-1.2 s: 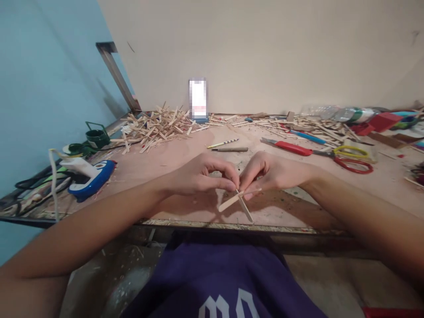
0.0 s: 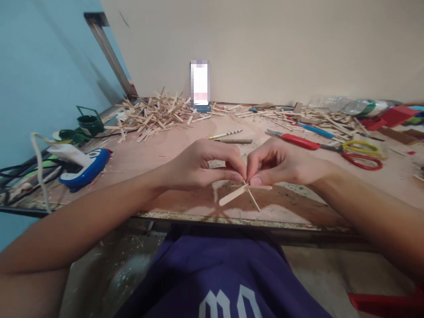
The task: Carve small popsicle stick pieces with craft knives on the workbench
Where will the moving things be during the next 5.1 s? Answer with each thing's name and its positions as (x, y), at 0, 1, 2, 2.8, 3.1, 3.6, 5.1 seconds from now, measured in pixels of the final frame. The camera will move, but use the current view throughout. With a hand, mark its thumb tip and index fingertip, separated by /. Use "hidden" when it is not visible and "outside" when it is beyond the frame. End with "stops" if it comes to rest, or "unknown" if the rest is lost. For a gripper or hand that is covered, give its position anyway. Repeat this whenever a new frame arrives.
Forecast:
crossed popsicle stick assembly: (246, 186) (239, 177) (239, 170) (234, 175) (238, 181) (246, 179) (239, 164)
left hand: (248, 182)/(245, 185) (240, 172)/(239, 177) (230, 160)/(226, 167) (222, 162)/(222, 175) (229, 173)/(232, 181) (235, 169)/(230, 177) (232, 160)/(232, 167)
right hand: (247, 186)/(253, 188) (241, 176)/(242, 179) (238, 168)/(246, 168) (233, 176)/(247, 179) (234, 176)/(253, 184) (246, 176)/(257, 181) (241, 150)/(250, 162)

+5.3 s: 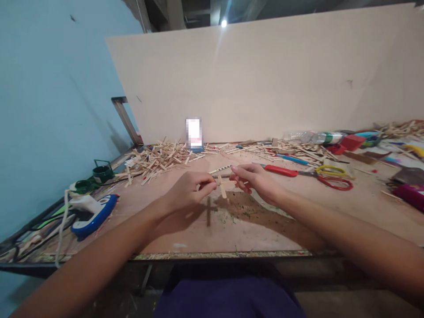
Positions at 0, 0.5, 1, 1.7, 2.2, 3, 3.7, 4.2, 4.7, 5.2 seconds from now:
left hand: (216, 185)/(213, 193) (219, 185)/(217, 193) (218, 185)/(219, 192) (217, 180)/(211, 191) (220, 189)/(224, 192) (222, 186)/(226, 189) (218, 180)/(218, 181) (209, 169)/(210, 169) (212, 174)/(210, 177) (215, 179)/(212, 185)
right hand: (226, 170)/(232, 183) (223, 186)/(225, 189) (222, 187)/(224, 190) (227, 174)/(225, 177) (224, 187)/(226, 193) (224, 184)/(223, 189) (223, 188)/(229, 195) (224, 183)/(230, 188) (226, 175)/(231, 188) (226, 182)/(221, 180)

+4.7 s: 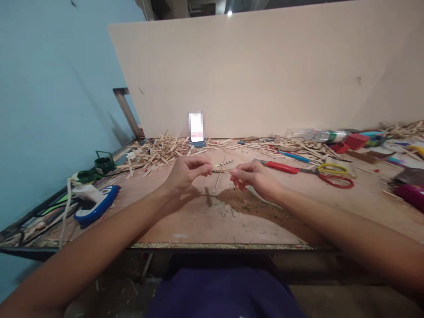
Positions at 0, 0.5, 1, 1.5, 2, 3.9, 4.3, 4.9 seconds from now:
crossed popsicle stick assembly: (220, 172) (221, 179) (222, 180) (222, 180) (208, 164) hidden hidden hidden
left hand: (214, 167)/(212, 171) (217, 173)/(213, 179) (219, 175)/(215, 177) (217, 174)/(214, 178) (206, 157)/(204, 161) (208, 181)/(206, 184) (203, 189)/(205, 192) (208, 203)/(205, 210)
right hand: (228, 169)/(233, 182) (228, 176)/(222, 174) (229, 177)/(229, 180) (227, 178)/(228, 182) (229, 172)/(224, 169) unknown

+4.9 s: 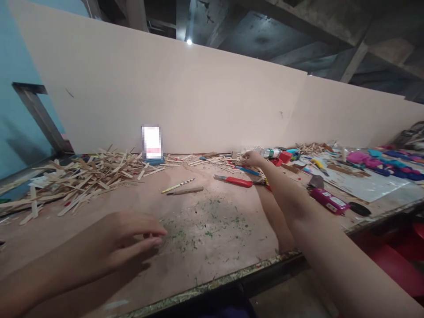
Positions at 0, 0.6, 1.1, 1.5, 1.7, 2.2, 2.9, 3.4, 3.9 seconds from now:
yellow patterned pencil: (178, 185) (178, 185) (178, 185) (178, 185) (178, 185) (178, 185) (178, 185) (178, 185) (175, 176)
flat popsicle stick: hidden hidden hidden hidden hidden (188, 203) (179, 235) (176, 247) (176, 247)
flat popsicle stick: hidden hidden hidden hidden hidden (211, 181) (201, 220) (205, 221) (205, 221)
left hand: (160, 240)/(157, 249) (159, 246)/(156, 256) (160, 246)/(155, 259) (160, 245)/(158, 257) (159, 246)/(158, 259) (156, 234)/(160, 241) (164, 258)/(169, 258) (156, 261)/(165, 264) (165, 295)/(167, 280)
right hand: (240, 161)/(242, 158) (235, 160)/(237, 157) (237, 156)/(239, 154) (240, 153)/(242, 150) (242, 152)/(244, 151) (195, 194)/(196, 198) (194, 210)/(191, 213) (197, 189)/(194, 192) (188, 175)/(190, 175)

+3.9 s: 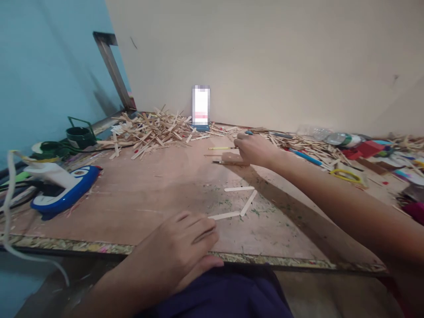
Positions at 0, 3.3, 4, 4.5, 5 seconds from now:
yellow patterned pencil: (224, 148) (313, 230) (301, 234) (289, 241) (274, 224)
flat popsicle stick: (224, 216) (241, 216) (242, 223) (241, 231) (244, 231)
left hand: (224, 256)/(219, 242) (232, 232)/(232, 239) (230, 233)/(241, 244) (220, 231)/(225, 240) (230, 273)/(236, 255)
right hand: (238, 149)/(238, 149) (265, 214)/(248, 210) (252, 217)/(248, 220) (264, 238)/(252, 229) unknown

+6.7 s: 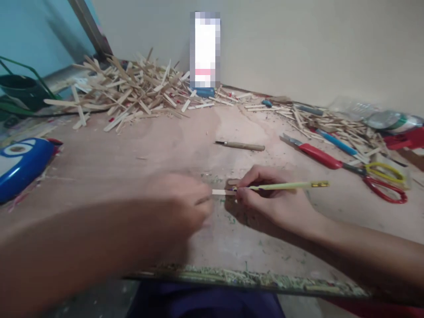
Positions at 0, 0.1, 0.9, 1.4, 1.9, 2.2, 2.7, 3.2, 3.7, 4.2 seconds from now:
yellow patterned pencil: (282, 185) (278, 172) (296, 158) (284, 172) (279, 172) (276, 173) stops
flat popsicle stick: (224, 193) (224, 197) (224, 197) (233, 190) (229, 188) (228, 182) (225, 182) stops
left hand: (191, 215)/(191, 224) (199, 186)/(199, 194) (219, 194)/(218, 202) (219, 188)/(217, 195) (213, 184)/(214, 193) (216, 180)/(218, 188) (213, 181)/(214, 189) (207, 181)/(213, 192) (205, 184)/(210, 195) (206, 184)/(209, 195)
right hand: (235, 189)/(245, 194) (236, 182)/(242, 185) (253, 161)/(262, 165) (242, 175)/(249, 180) (238, 178)/(246, 182) (238, 178)/(242, 184) (234, 181)/(239, 185) stops

